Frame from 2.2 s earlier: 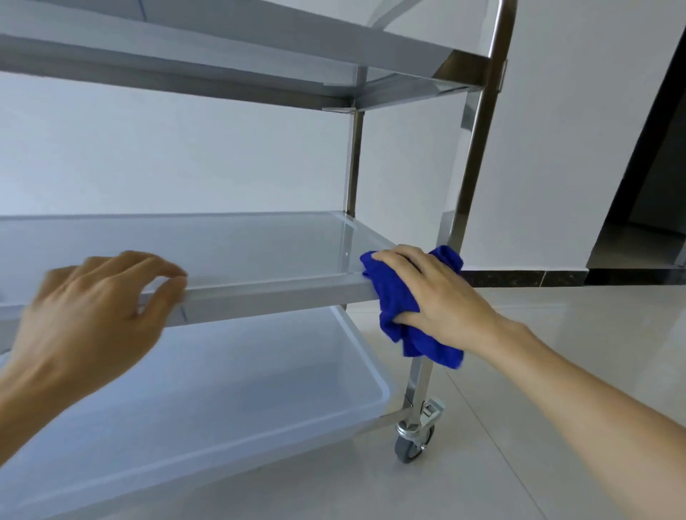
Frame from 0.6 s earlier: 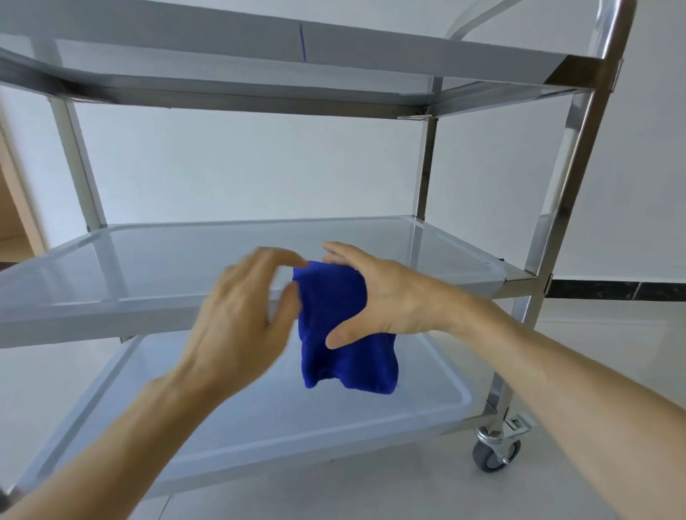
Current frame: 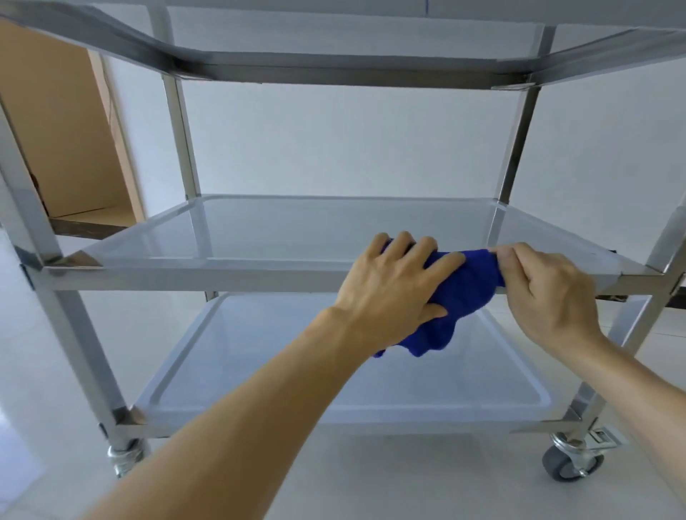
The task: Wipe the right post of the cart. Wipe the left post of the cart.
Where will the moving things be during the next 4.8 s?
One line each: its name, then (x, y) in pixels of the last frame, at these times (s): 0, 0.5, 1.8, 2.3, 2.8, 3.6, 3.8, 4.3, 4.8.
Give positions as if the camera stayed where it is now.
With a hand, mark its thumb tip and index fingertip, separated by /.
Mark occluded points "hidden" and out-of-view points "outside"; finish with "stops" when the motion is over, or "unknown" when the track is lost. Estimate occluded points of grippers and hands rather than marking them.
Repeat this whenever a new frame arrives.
blue towel: (445, 295) (236, 290) (142, 315) outside (55, 213) (134, 384) (146, 406) (230, 391) (208, 425)
left hand: (446, 294)/(455, 253) (238, 292)/(231, 254) (124, 290)/(143, 267) outside (61, 213)/(23, 186) (148, 380)/(121, 369) (155, 396)/(132, 393) (238, 374)/(225, 361) (116, 379)/(115, 392)
right hand: (514, 252)/(500, 266) (501, 248)/(507, 276) (256, 248)/(269, 266) (248, 249)/(264, 268) (250, 247)/(268, 270) (252, 246)/(277, 270) (251, 249)/(277, 272) (256, 256)/(283, 281) (224, 408)/(214, 388)

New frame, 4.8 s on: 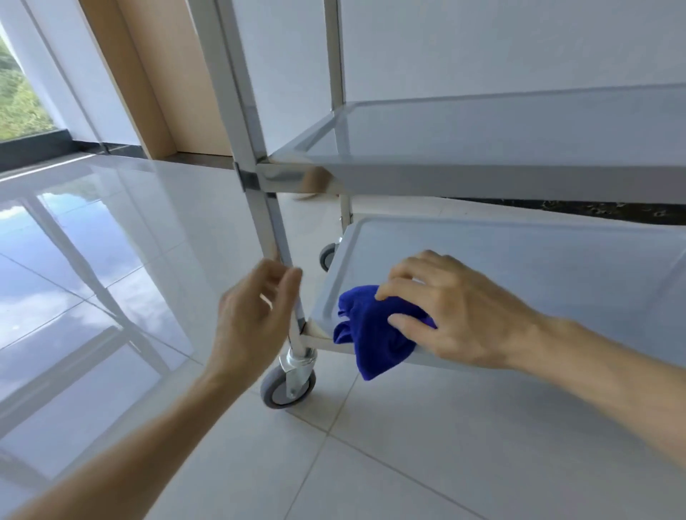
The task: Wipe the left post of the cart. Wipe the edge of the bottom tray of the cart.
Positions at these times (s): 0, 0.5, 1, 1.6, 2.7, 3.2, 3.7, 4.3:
blue towel: (377, 327) (347, 313) (448, 344) (389, 338) (598, 365) (501, 346) outside outside
left hand: (296, 270)/(295, 283) (285, 235)/(268, 223) (283, 241)/(269, 228) (284, 243)/(268, 229) (312, 266)/(272, 248) (447, 327)/(439, 299) (455, 348)/(441, 310) (431, 338)/(426, 316)
right hand: (394, 313)/(381, 293) (302, 354)/(304, 302) (436, 360)/(415, 327) (386, 377)/(362, 323) (592, 405)/(569, 335) (507, 376)/(499, 320) outside outside/(680, 334)

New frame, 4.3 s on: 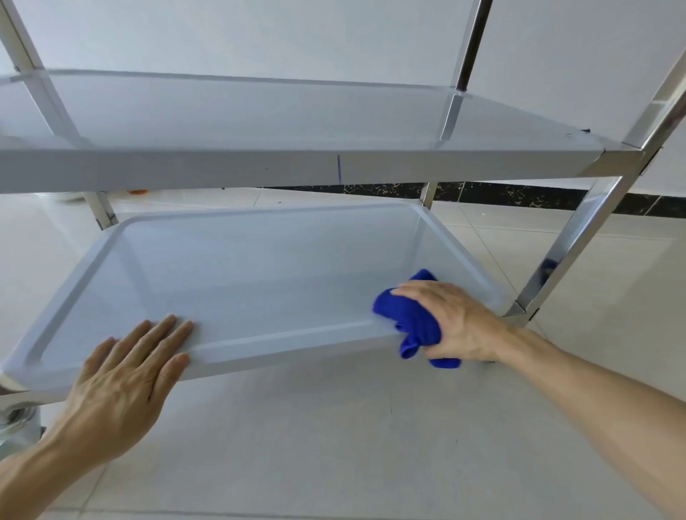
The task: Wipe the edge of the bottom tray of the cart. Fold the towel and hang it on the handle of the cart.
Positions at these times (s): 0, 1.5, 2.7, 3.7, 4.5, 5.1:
blue towel: (416, 317) hidden (377, 174) stops
three-tier steel cart: (268, 123) (268, 123) (358, 121) (397, 32) outside outside

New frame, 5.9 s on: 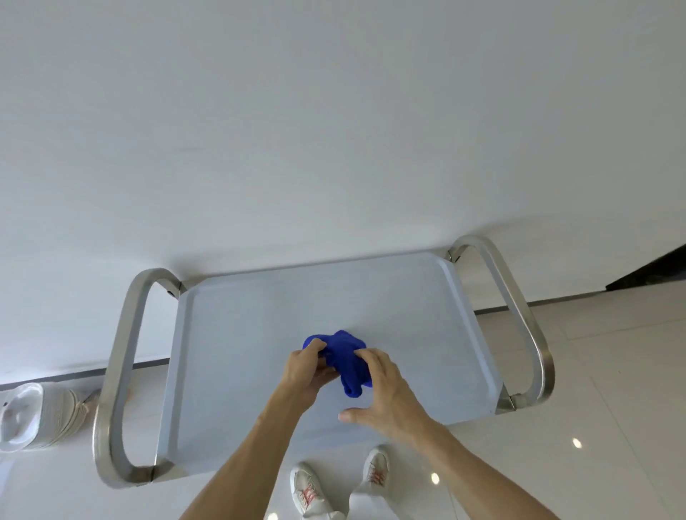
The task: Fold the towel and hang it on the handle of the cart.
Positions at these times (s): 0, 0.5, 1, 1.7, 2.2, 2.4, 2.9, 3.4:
blue towel: (343, 358) (337, 317) (359, 289) (343, 289) (270, 329) (259, 325) (193, 244) (221, 327)
left hand: (325, 352)/(336, 355) (317, 314)/(331, 320) (340, 348)/(330, 347) (318, 289)/(325, 293) (203, 314)/(222, 335) (158, 323)/(179, 330) outside (58, 404)/(63, 393)
right hand: (340, 414)/(355, 353) (358, 316)/(344, 321) (396, 267)/(392, 272) (406, 269)/(401, 285) (300, 304)/(290, 314) (257, 317)/(249, 323) (124, 240)/(106, 246) (155, 370)/(134, 373)

